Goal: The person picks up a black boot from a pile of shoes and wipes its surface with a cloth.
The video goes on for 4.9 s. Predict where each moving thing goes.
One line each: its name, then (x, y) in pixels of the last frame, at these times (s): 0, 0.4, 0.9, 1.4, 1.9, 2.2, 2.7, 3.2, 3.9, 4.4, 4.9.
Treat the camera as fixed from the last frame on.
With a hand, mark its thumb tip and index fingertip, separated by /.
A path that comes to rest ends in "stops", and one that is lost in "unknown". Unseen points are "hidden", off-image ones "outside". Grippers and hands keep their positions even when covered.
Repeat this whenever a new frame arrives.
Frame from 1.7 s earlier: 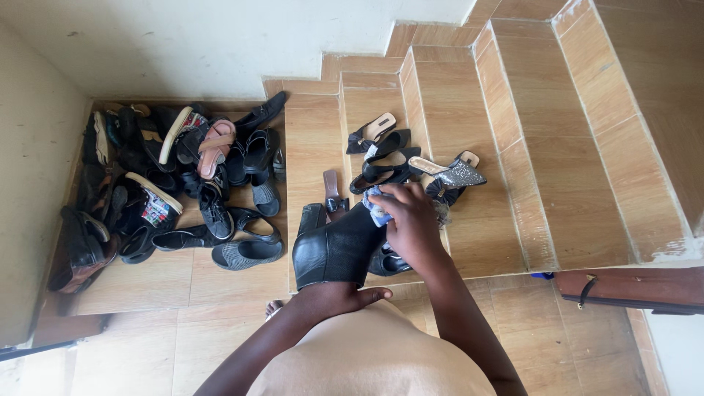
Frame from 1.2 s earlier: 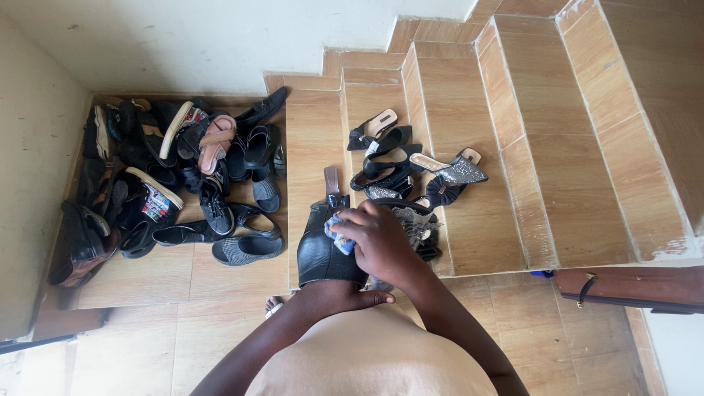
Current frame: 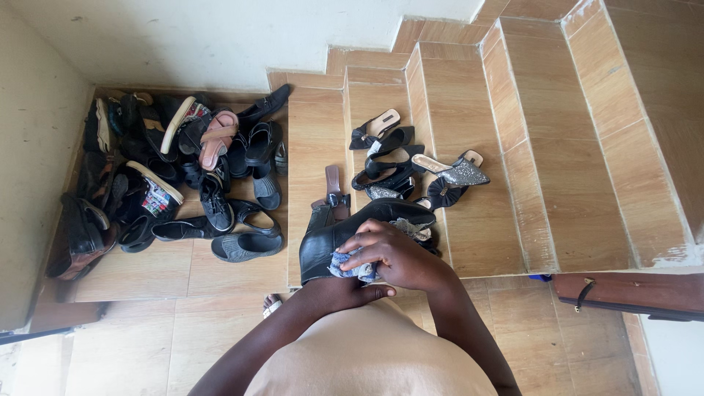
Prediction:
black leather ankle boot: (348, 233) (349, 234) (347, 235) (358, 230) (367, 219) (354, 213) (351, 220) (353, 225) (360, 232) (357, 230) (354, 218)
blue patterned cloth: (354, 265) (367, 256) (380, 237) (378, 216) (330, 243) (333, 263) (375, 225) (395, 218) (455, 222) (414, 239) (405, 239)
left hand: (391, 296)/(383, 282) (391, 292)/(383, 272) (388, 290)/(376, 256) (330, 245)/(362, 226) (289, 226)/(342, 225) (273, 224)/(338, 220) (271, 218)/(352, 217) (271, 219)/(354, 220) (274, 225)/(348, 230) (271, 220)/(347, 224) (335, 278)/(346, 231)
right hand: (373, 267)/(339, 270) (389, 263)/(354, 264) (395, 240)/(364, 225) (394, 232)/(370, 203) (343, 255)/(321, 239) (347, 272)/(323, 269) (391, 238)/(365, 223) (375, 241)/(400, 209) (466, 223)/(484, 207) (394, 253)/(398, 230) (428, 222)/(440, 197)

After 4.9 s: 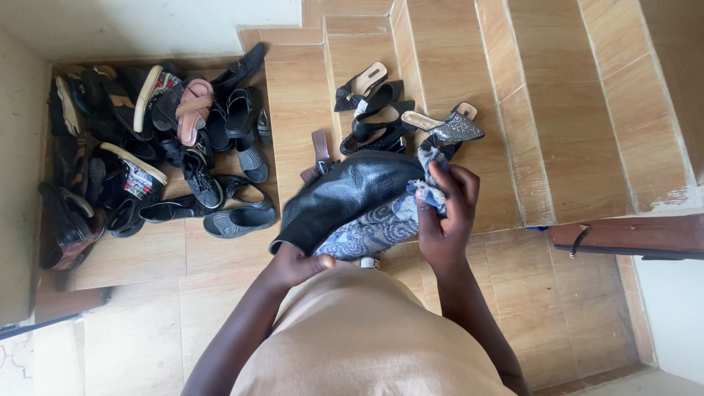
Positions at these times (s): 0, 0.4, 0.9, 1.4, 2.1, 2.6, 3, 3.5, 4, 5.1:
black leather ankle boot: (341, 195) (324, 208) (332, 198) (331, 189) (336, 199) (334, 201) (328, 210) stops
blue patterned cloth: (396, 215) (409, 186) (337, 231) (342, 223) (351, 230) (341, 228) (411, 225) (401, 206) (365, 203) (340, 236)
left hand: (325, 260)/(335, 208) (364, 279)/(351, 220) (345, 243)/(344, 224) (349, 243)/(340, 211) (351, 245)/(347, 218) (349, 243)/(346, 214) (367, 261)/(354, 228) (367, 259)/(360, 220) (353, 260)/(352, 218) (357, 258)/(358, 235)
right hand: (419, 194)/(431, 166) (411, 200)/(403, 172) (433, 341)/(406, 284) (458, 354)/(431, 307) (428, 327)/(414, 279) (349, 266)/(337, 231) (422, 204)/(429, 200) (419, 199)/(431, 188) (358, 236)/(352, 203) (343, 262)/(345, 237)

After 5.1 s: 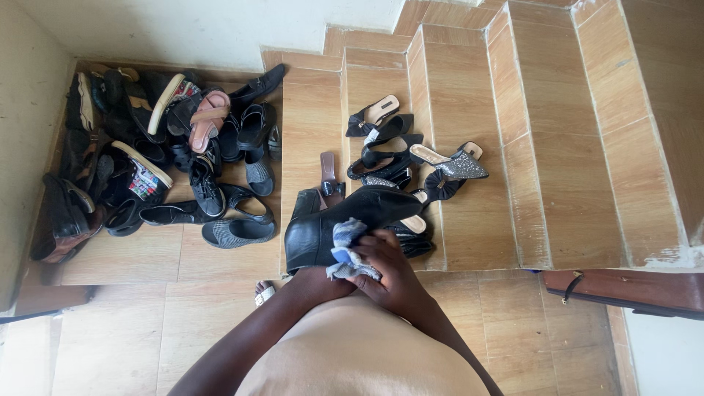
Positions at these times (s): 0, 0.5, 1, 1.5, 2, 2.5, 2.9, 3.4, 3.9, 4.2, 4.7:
black leather ankle boot: (341, 221) (342, 231) (348, 225) (370, 203) (361, 204) (359, 221) (350, 222) (342, 209) (350, 219) (356, 216) (347, 233)
blue patterned cloth: (351, 250) (401, 208) (322, 244) (351, 215) (357, 212) (396, 208) (385, 211) (372, 241) (407, 240) (425, 232) (351, 246)
left hand: (364, 274)/(366, 251) (372, 275)/(371, 238) (368, 284)/(370, 239) (351, 249)/(361, 224) (274, 201)/(351, 202) (272, 205)/(356, 209) (268, 208)/(347, 207) (255, 202)/(330, 205) (277, 223)/(335, 222) (320, 267)/(342, 229) (373, 301)/(375, 254)
right hand: (350, 276)/(355, 251) (397, 214)/(415, 186) (322, 272)/(312, 248) (344, 238)/(352, 207) (348, 239)/(350, 210) (384, 225)/(392, 203) (378, 232)/(379, 210) (368, 245)/(373, 220) (419, 224)/(433, 206) (437, 214)/(450, 200) (351, 264)/(353, 244)

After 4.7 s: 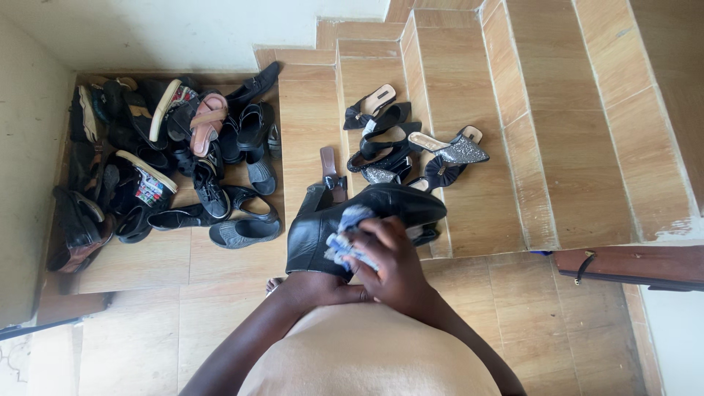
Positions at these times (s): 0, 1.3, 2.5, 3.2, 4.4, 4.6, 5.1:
black leather ankle boot: (347, 225) (369, 205) (332, 192) (344, 191) (351, 206) (345, 193) (338, 197)
blue patterned cloth: (351, 239) (369, 198) (349, 233) (380, 224) (415, 196) (393, 199) (432, 219)
left hand: (377, 293)/(376, 245) (322, 220)/(364, 210) (247, 201)/(327, 186) (259, 193)/(335, 186) (292, 232)/(347, 206) (289, 232)/(342, 202) (279, 225)/(332, 197)
right hand: (353, 257)/(353, 236) (366, 214)/(370, 195) (355, 250)/(351, 245) (366, 254)/(373, 195) (405, 205)/(414, 181) (384, 222)/(386, 194) (452, 194)/(472, 186)

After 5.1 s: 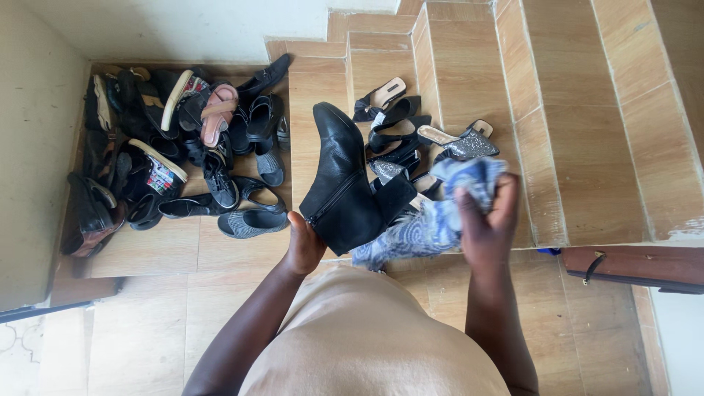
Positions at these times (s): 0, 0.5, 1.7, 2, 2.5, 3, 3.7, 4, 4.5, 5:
black leather ankle boot: (347, 189) (344, 180) (346, 193) (345, 186) (353, 190) (367, 207) (356, 184) (369, 207) (362, 193) (360, 190)
blue patterned cloth: (440, 211) (348, 203) (372, 195) (360, 199) (410, 203) (416, 212) (349, 224) (393, 182) (348, 212) (360, 214)
left hand: (287, 215)/(340, 189) (308, 226)/(349, 201) (259, 184)/(346, 175) (257, 184)/(345, 175) (278, 202)/(347, 195) (320, 242)/(366, 219) (275, 193)/(356, 185) (307, 208)/(380, 200) (282, 199)/(359, 190) (281, 198)/(360, 194)
right hand: (460, 186)/(481, 179) (341, 233)/(347, 210) (366, 214)/(366, 186) (352, 236)/(347, 210) (381, 234)/(415, 171) (422, 189)/(417, 175) (334, 259)/(332, 222) (384, 185)/(391, 159) (347, 237)/(340, 208) (332, 255)/(339, 216)

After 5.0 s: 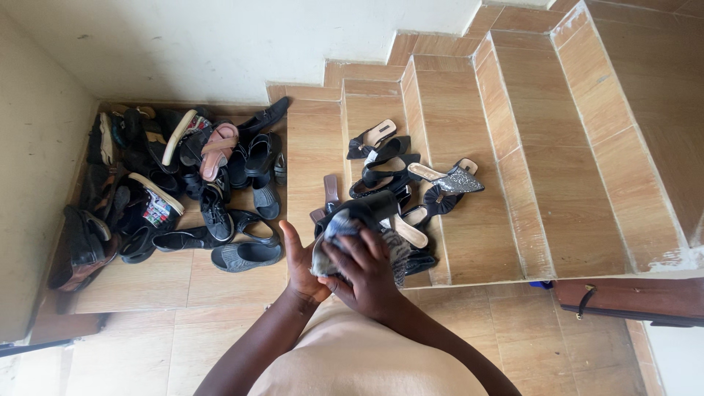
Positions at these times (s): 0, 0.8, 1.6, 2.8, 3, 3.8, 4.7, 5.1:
black leather ankle boot: (352, 218) (338, 242) (331, 241) (335, 245) (337, 248) (336, 235) (326, 217) (325, 223)
blue patterned cloth: (352, 240) (374, 244) (353, 244) (372, 245) (372, 269) (374, 253) (350, 235) (371, 236)
left hand: (277, 226)/(352, 222) (302, 228)/(342, 223) (306, 218)/(335, 217) (292, 242)/(330, 229) (300, 261)/(334, 235) (305, 231)/(331, 223) (253, 222)/(326, 209) (244, 222)/(317, 202)
right hand: (325, 280)/(332, 242) (367, 216)/(369, 208) (352, 260)/(347, 238) (367, 218)/(364, 217) (363, 230)/(358, 224) (387, 224)/(372, 222) (352, 270)/(328, 251) (372, 244)/(368, 227)

